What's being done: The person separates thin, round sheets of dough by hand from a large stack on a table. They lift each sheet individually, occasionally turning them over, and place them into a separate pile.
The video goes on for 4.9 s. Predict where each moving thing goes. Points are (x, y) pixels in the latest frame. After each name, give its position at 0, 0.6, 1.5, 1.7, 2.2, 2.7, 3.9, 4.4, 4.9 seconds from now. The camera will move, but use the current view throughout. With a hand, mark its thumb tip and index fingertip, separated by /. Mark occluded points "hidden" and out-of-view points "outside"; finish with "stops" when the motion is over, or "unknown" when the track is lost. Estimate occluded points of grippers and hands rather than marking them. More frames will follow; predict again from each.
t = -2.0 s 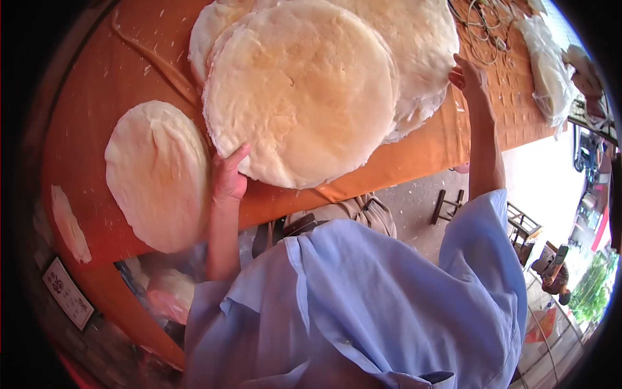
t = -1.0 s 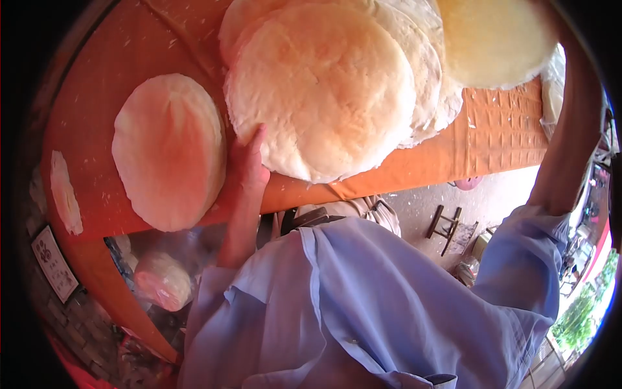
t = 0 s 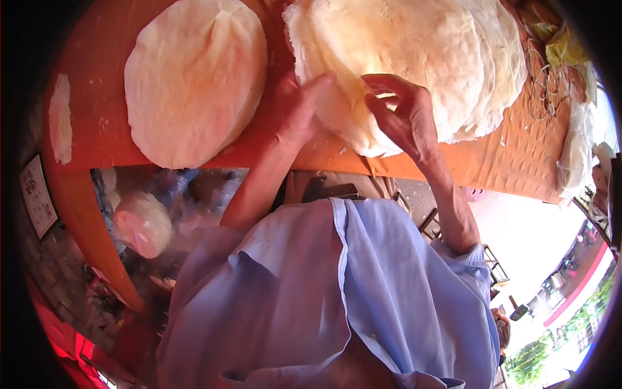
left hand: (331, 73)/(327, 57) (324, 82)/(321, 70) (287, 74)/(307, 63) (282, 75)/(303, 63) (316, 77)/(306, 66) (326, 85)/(313, 64) (310, 75)/(301, 56) (303, 88)/(300, 76) (301, 68)/(301, 74)
right hand: (365, 97)/(364, 80) (407, 65)/(397, 56) (344, 129)/(353, 107) (436, 78)/(455, 67) (460, 73)/(473, 70) (466, 32)/(460, 29) (466, 47)/(467, 45) (466, 65)/(454, 64) (465, 59)/(458, 57)

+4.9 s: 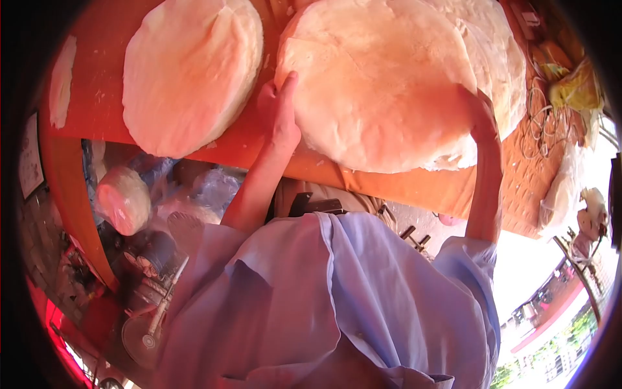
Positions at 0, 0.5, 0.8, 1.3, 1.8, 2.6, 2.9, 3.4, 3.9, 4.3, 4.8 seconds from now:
bunch of thin round dough sheets: (377, 83) (381, 83) (234, 69) (178, 89) (181, 90) (190, 66) stops
thin round dough sheet: hidden hidden hidden (411, 74) (411, 74) (411, 74) (411, 74) (411, 74) (414, 85) (473, 98) (437, 76)
left hand: (292, 77)/(292, 82) (293, 101)/(281, 81) (131, 100)/(134, 77) (117, 122)/(122, 114) (119, 129)/(130, 109) (222, 161)/(230, 159) (318, 102)/(316, 95) (327, 94)/(310, 83) (340, 89)/(339, 87) (374, 85)/(381, 88) (384, 104)/(378, 100)
right hand: (462, 90)/(456, 87) (493, 94)/(485, 81) outside (227, 62)/(247, 50) (234, 19)/(249, 5) (381, 153)/(400, 115) (388, 157)/(412, 123) (379, 166)/(401, 133) (376, 156)/(392, 125) (547, 131)/(546, 122) (460, 138)/(456, 123)

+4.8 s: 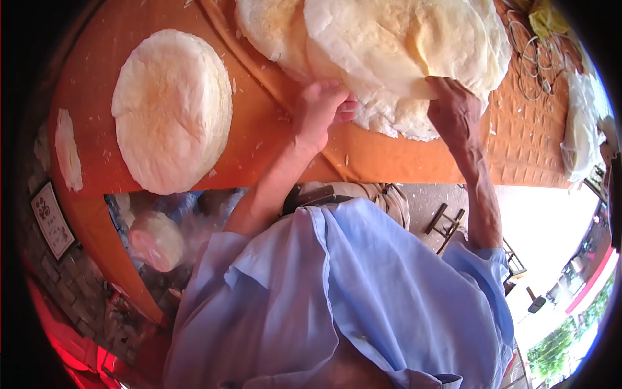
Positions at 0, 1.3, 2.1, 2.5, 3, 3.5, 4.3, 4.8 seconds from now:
thin round dough sheet: (397, 41) (430, 46) (403, 55) (426, 58) (419, 54) (422, 44) (393, 40) (404, 19)
left hand: (345, 88)/(342, 86) (369, 104)/(367, 103) (379, 93)/(382, 91) (374, 90)/(376, 89) (382, 86)/(385, 86) (322, 98)/(324, 97) (345, 89)/(366, 87) (335, 73)/(339, 69)
right hand: (439, 96)/(429, 81) (516, 104)/(501, 76) (495, 78)/(487, 81) (503, 71)/(503, 78) (415, 114)/(434, 79) (431, 98)/(419, 87) (388, 106)/(386, 88) (453, 48)/(446, 38)

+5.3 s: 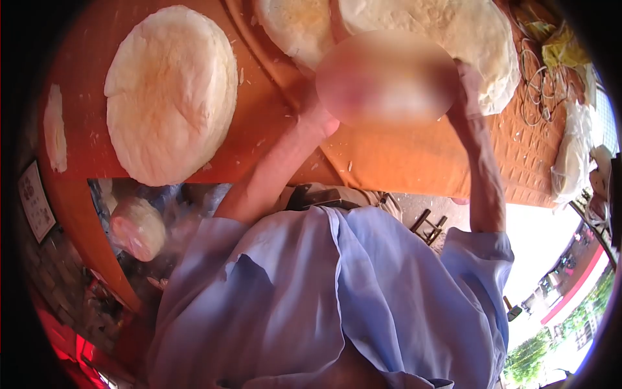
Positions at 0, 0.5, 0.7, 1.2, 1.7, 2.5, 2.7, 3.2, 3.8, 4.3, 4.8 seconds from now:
thin round dough sheet: (423, 34) (415, 37) (413, 38) (428, 25) (425, 24) (453, 41) (452, 39) (455, 37) (474, 50) (420, 48) (532, 78)
left hand: (356, 77)/(358, 74) (354, 67)/(368, 68) (354, 58)/(372, 60) (349, 65)/(364, 64) (369, 65)/(373, 61) (401, 63)/(397, 57) (402, 58)/(398, 53) (420, 61)/(423, 63) (402, 68)/(401, 62) (365, 98)/(371, 87) (332, 106)/(334, 92)
right hand: (448, 69)/(435, 54) (414, 76)/(407, 64) (401, 73)/(405, 56) (452, 45)/(453, 47) (442, 29)/(454, 35) (463, 76)/(461, 64) (458, 77)/(456, 64) (445, 75)/(447, 64) (534, 61)/(533, 56) (444, 111)/(440, 95) (588, 104)/(593, 93)

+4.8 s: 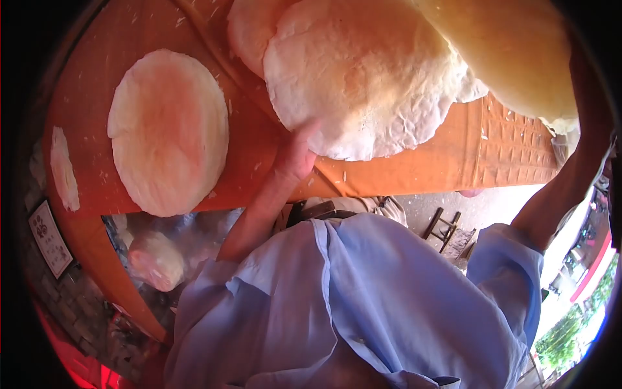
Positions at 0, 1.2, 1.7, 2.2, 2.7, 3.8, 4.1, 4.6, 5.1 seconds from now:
thin round dough sheet: (501, 49) (346, 99) (341, 91) (223, 82) (160, 152) (166, 135) stops
thin round dough sheet: hidden hidden hidden hidden (303, 35) (303, 35) (308, 44) (344, 45) (345, 47)
left hand: (315, 122)/(316, 108) (299, 154)/(298, 129) (292, 151)/(300, 136) (149, 156)/(152, 131) (137, 206)/(135, 199) (134, 209)/(125, 207) (259, 154)/(258, 140) (291, 92)/(292, 86) (295, 83)/(293, 79)
right hand: (562, 56)/(565, 43) (456, 137)/(425, 121) (427, 122)/(440, 106) unknown

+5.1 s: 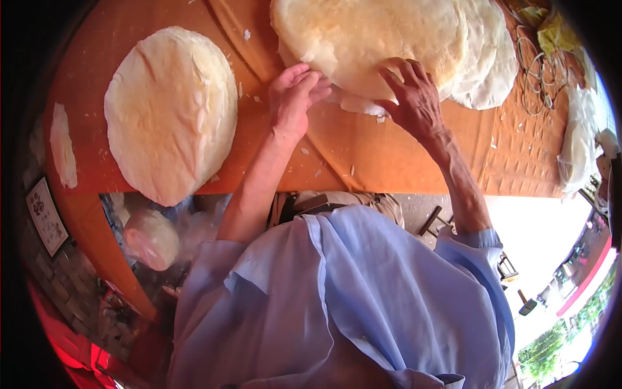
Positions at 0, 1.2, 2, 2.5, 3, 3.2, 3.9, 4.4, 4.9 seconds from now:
thin round dough sheet: (367, 41) (361, 34) (356, 26) (468, 8) (373, 32) (368, 32) (387, 40) (386, 40) (386, 48)
left hand: (311, 72)/(309, 67) (331, 72)/(334, 66) (319, 60)/(336, 51) (333, 39)/(349, 37) (299, 78)/(302, 74) (300, 82)/(306, 79) (321, 70)/(328, 65) (321, 69)/(326, 65) (296, 58)/(303, 50)
right hand: (382, 98)/(382, 67) (393, 87)/(389, 81) (402, 50)/(388, 38) unknown

